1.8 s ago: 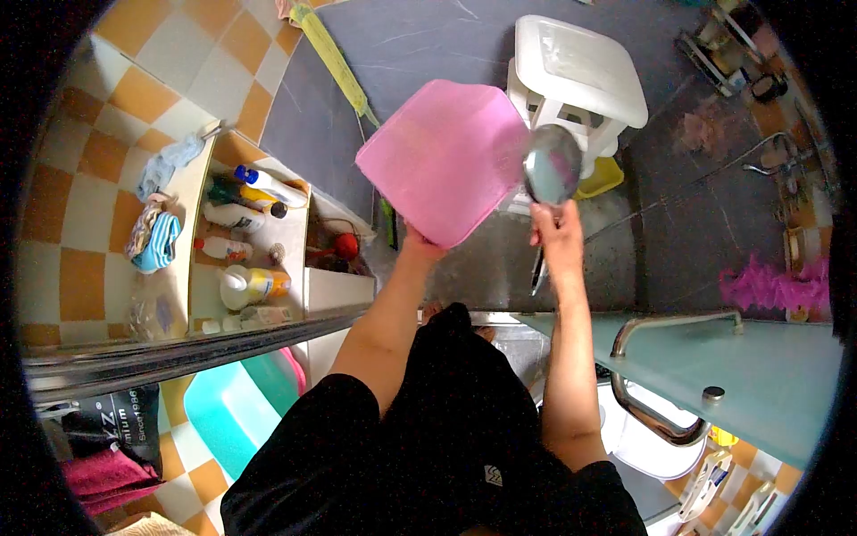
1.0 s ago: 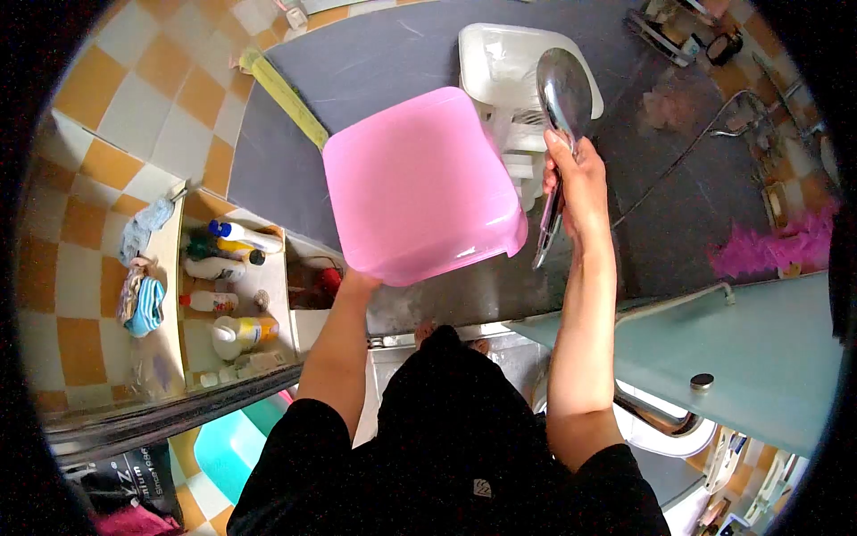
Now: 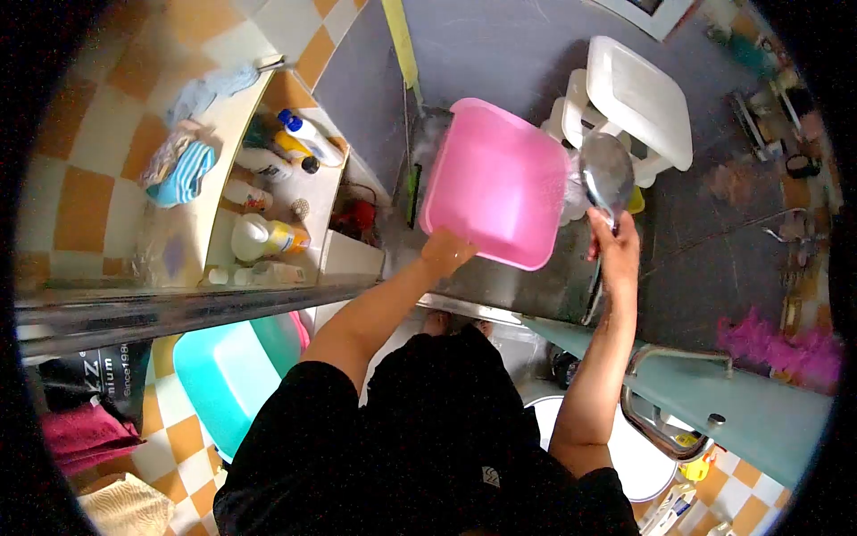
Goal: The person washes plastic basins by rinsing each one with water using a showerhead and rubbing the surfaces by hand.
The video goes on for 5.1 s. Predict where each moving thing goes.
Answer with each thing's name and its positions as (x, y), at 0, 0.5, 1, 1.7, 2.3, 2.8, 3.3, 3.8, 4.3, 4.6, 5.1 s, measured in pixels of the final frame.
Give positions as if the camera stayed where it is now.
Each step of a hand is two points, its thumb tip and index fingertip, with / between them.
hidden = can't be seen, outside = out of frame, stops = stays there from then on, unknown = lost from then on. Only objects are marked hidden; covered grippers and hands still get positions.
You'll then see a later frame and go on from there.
pink plastic basin: (493, 185) (482, 199) (479, 190) (491, 187) (511, 181) (492, 194) (488, 205) (513, 251) (513, 234) (506, 235) (483, 184)
chrome handheld showerhead: (607, 182) (569, 180) (572, 214) (613, 197) (487, 223) (610, 192) (600, 186) (529, 137) (607, 140) (519, 167) (572, 217)
left hand: (464, 250)/(468, 248) (441, 271)/(451, 264) (436, 262)/(445, 255) (443, 264)/(452, 254) (461, 266)/(470, 256) (449, 272)/(457, 262) (442, 278)/(450, 273) (460, 307)/(469, 302) (455, 295)/(464, 289) (458, 289)/(467, 282) (462, 230)/(461, 222)
right hand: (593, 212)/(597, 216) (557, 213)/(570, 229) (563, 245)/(576, 253) (597, 225)/(606, 233) (485, 261)/(497, 260) (593, 221)/(603, 228) (585, 210)/(593, 220) (527, 183)/(546, 182) (588, 171)/(602, 183) (515, 208)/(529, 205) (559, 250)/(569, 253)

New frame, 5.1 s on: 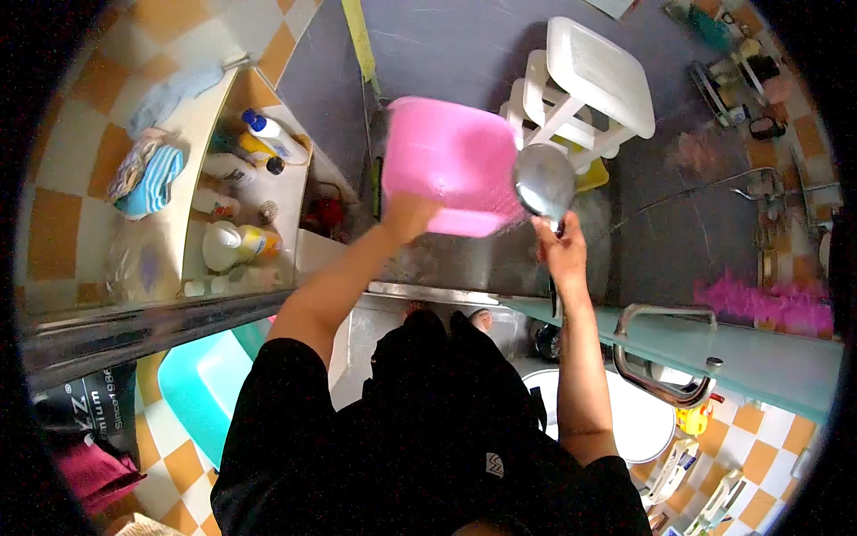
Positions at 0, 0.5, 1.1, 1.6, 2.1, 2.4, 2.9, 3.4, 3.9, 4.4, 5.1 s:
pink plastic basin: (453, 166) (432, 132) (454, 166) (449, 157) (469, 155) (474, 161) (488, 174) (464, 165) (494, 184) (512, 193) (487, 165)
chrome handheld showerhead: (546, 188) (597, 184) (454, 183) (593, 191) (633, 203) (621, 169) (642, 151) (633, 180) (634, 175) (536, 159) (645, 174)
left hand: (436, 213)/(434, 206) (376, 142)/(395, 140) (417, 164)/(442, 157) (404, 162)/(433, 156) (400, 172)/(425, 167) (396, 172)/(422, 168) (403, 179)/(424, 181) (469, 235)/(457, 227) (437, 253)/(436, 247) (450, 254)/(460, 244) (429, 233)/(437, 222)
right hand: (536, 220)/(546, 222) (570, 210)/(576, 207) (466, 221)/(483, 215) (561, 208)/(567, 213) (605, 212)/(603, 213) (597, 196)/(597, 201) (618, 179)/(622, 191) (614, 212)/(616, 221) (620, 210)/(627, 217) (543, 214)/(557, 211) (624, 200)/(626, 216)

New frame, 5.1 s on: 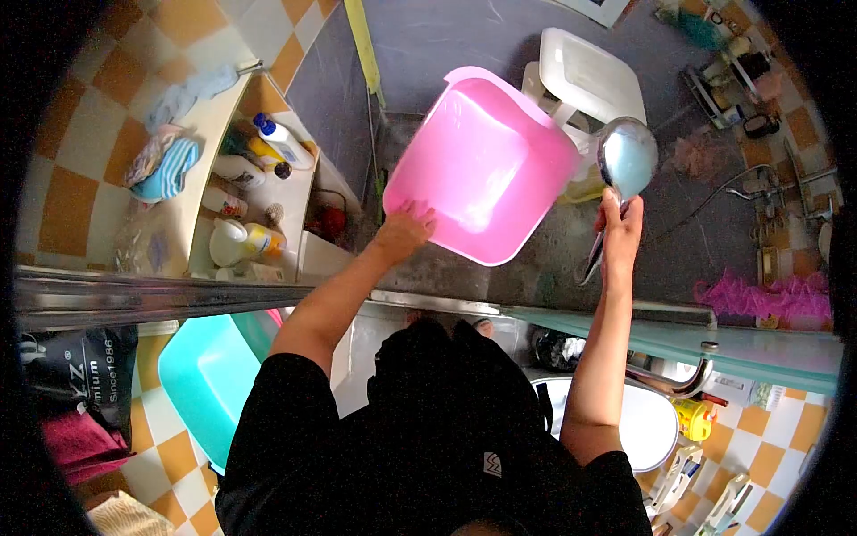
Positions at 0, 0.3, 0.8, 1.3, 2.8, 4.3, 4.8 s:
pink plastic basin: (481, 167) (481, 189) (422, 172) (404, 134) (357, 369) (214, 438) (196, 425)
chrome handheld showerhead: (627, 163) (602, 160) (601, 178) (610, 190) hidden (549, 220) (548, 222)
left hand: (425, 232)/(433, 222) (423, 246)/(424, 242) (406, 184)/(409, 184) (333, 186)/(364, 168) (373, 533)/(372, 523) (248, 522)/(239, 524) (235, 501)/(208, 481)
right hand: (607, 190)/(611, 206) (586, 190)/(597, 205) (580, 208)/(586, 212) (583, 213)/(587, 213) (548, 250)/(557, 253) (534, 251)/(541, 253) (531, 248)/(539, 251)

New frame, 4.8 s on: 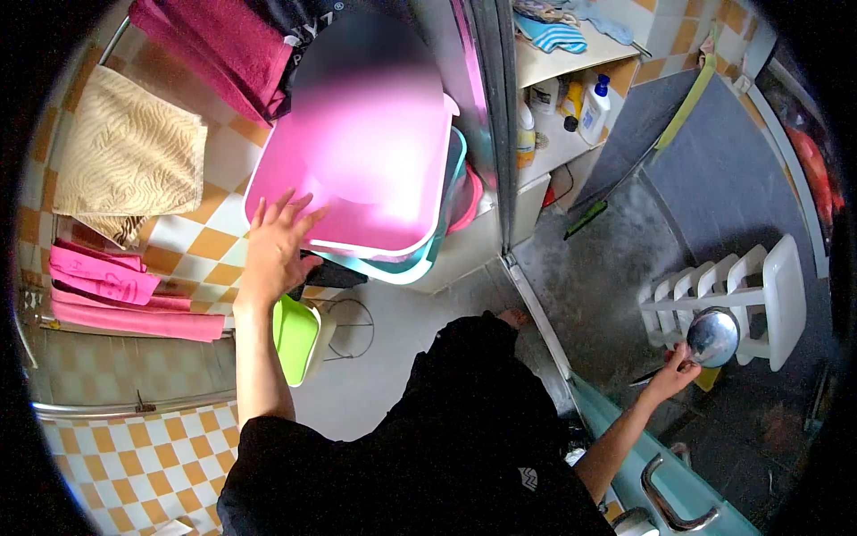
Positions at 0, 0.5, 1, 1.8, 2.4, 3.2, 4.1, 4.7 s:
pink plastic basin: (355, 174) (438, 146) stops
chrome handheld showerhead: (708, 340) (731, 370) (757, 404) (761, 413) (823, 300) (805, 283) (816, 303) (804, 292)
yellow plastic basin: (707, 379) (707, 379) (707, 379) (707, 379) (707, 379) (707, 379) (716, 373) (722, 423)
left hand: (312, 249)/(323, 209) (507, 234)/(527, 218) (614, 216)/(634, 204) (715, 244)/(722, 233) (799, 302)/(803, 297) (789, 289)/(788, 285) (790, 307)/(789, 298) (790, 301)/(789, 295)
right hand: (686, 345)/(685, 353) (710, 363)/(708, 371) (741, 387)/(737, 397) (752, 398)/(747, 404) (817, 295)/(815, 306) (668, 384)/(665, 393) (687, 382)/(680, 378) (696, 427)/(692, 430)

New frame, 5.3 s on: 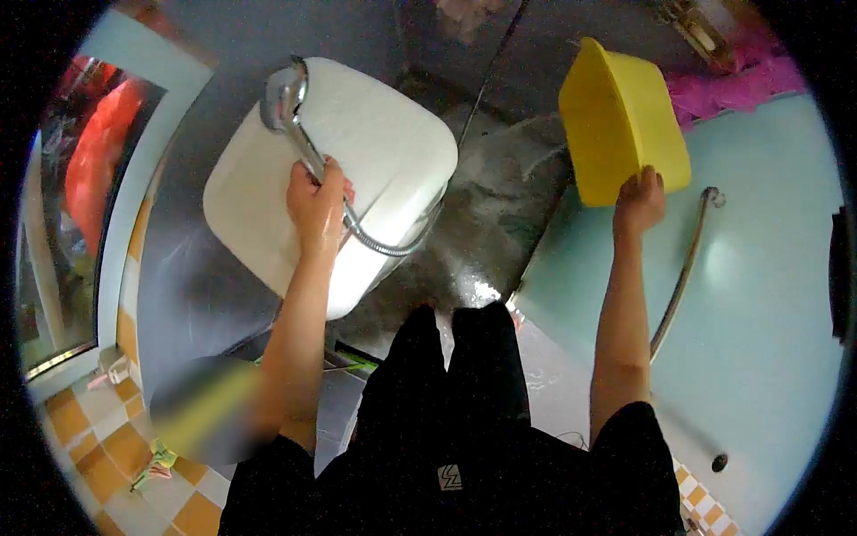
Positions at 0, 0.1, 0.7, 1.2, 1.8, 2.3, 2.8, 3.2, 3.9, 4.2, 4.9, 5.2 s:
chrome handheld showerhead: (288, 110) (279, 103) (509, 183) (521, 367) (513, 417) (386, 489) (424, 447) (403, 479) (409, 471) (439, 505) (477, 465) (442, 501)
yellow plastic basin: (621, 125) (621, 129) (557, 324) (533, 419) (568, 474) (550, 474) (519, 458) (464, 477) (447, 479) (429, 433) (405, 427) (394, 429)
left hand: (334, 159)/(333, 165) (326, 153)/(325, 159) (490, 288)/(466, 271) (511, 390)/(493, 384) (488, 442)/(472, 439) (433, 484)/(430, 468) (472, 434)/(473, 415) (454, 452)/(453, 438) (432, 461)/(399, 459) (388, 422)/(382, 405) (395, 446)/(403, 420) (398, 445)/(405, 412)
right hand: (636, 178)/(639, 178) (638, 191)/(642, 195) (572, 310)/(577, 298) (558, 378)/(560, 370) (585, 427)/(589, 422) (560, 427)/(558, 423) (510, 430)/(521, 423) (510, 479)/(507, 476) (481, 472)/(479, 457) (506, 502)/(508, 490) (530, 470)/(530, 458) (510, 497)/(506, 485)

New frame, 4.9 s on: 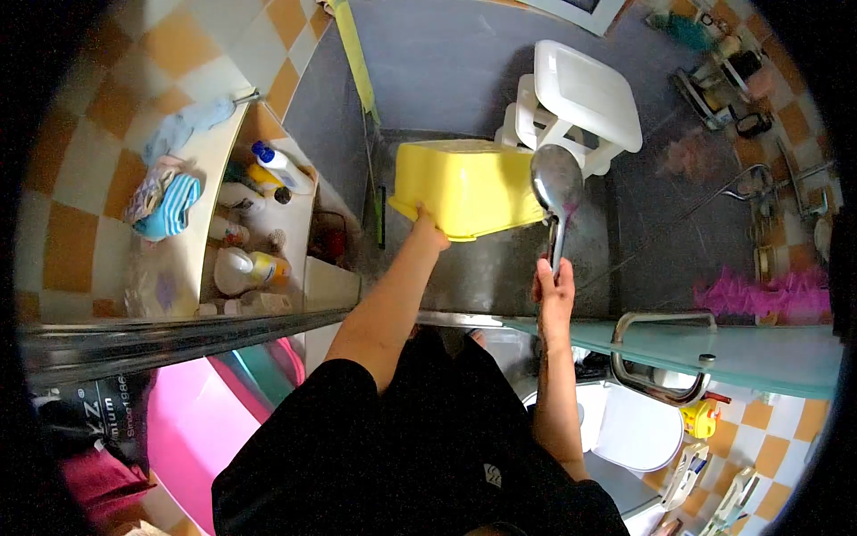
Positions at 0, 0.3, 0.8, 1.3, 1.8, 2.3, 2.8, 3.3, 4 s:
chrome handheld showerhead: (557, 189) (504, 179) (560, 156) (553, 104) (514, 135) (546, 165) (501, 135) (522, 134) (568, 118)
yellow plastic basin: (469, 188) (464, 179) (456, 176) (466, 194) (459, 188) (441, 179) (463, 174) (469, 193) (488, 210)
left hand: (415, 202)/(436, 206) (417, 205)/(447, 206) (393, 209)/(422, 205) (398, 213)/(422, 216) (396, 205)/(420, 211) (388, 196)/(409, 196) (443, 177)/(438, 190) (468, 208)/(454, 200) (453, 257)/(466, 245)
right hand: (542, 261)/(543, 263) (509, 258)/(510, 256) (555, 234)/(552, 237) (563, 188)/(566, 187) (536, 220)/(536, 221) (555, 240)/(557, 242) (522, 218)/(525, 215) (541, 213)/(546, 209) (575, 195)/(576, 196)

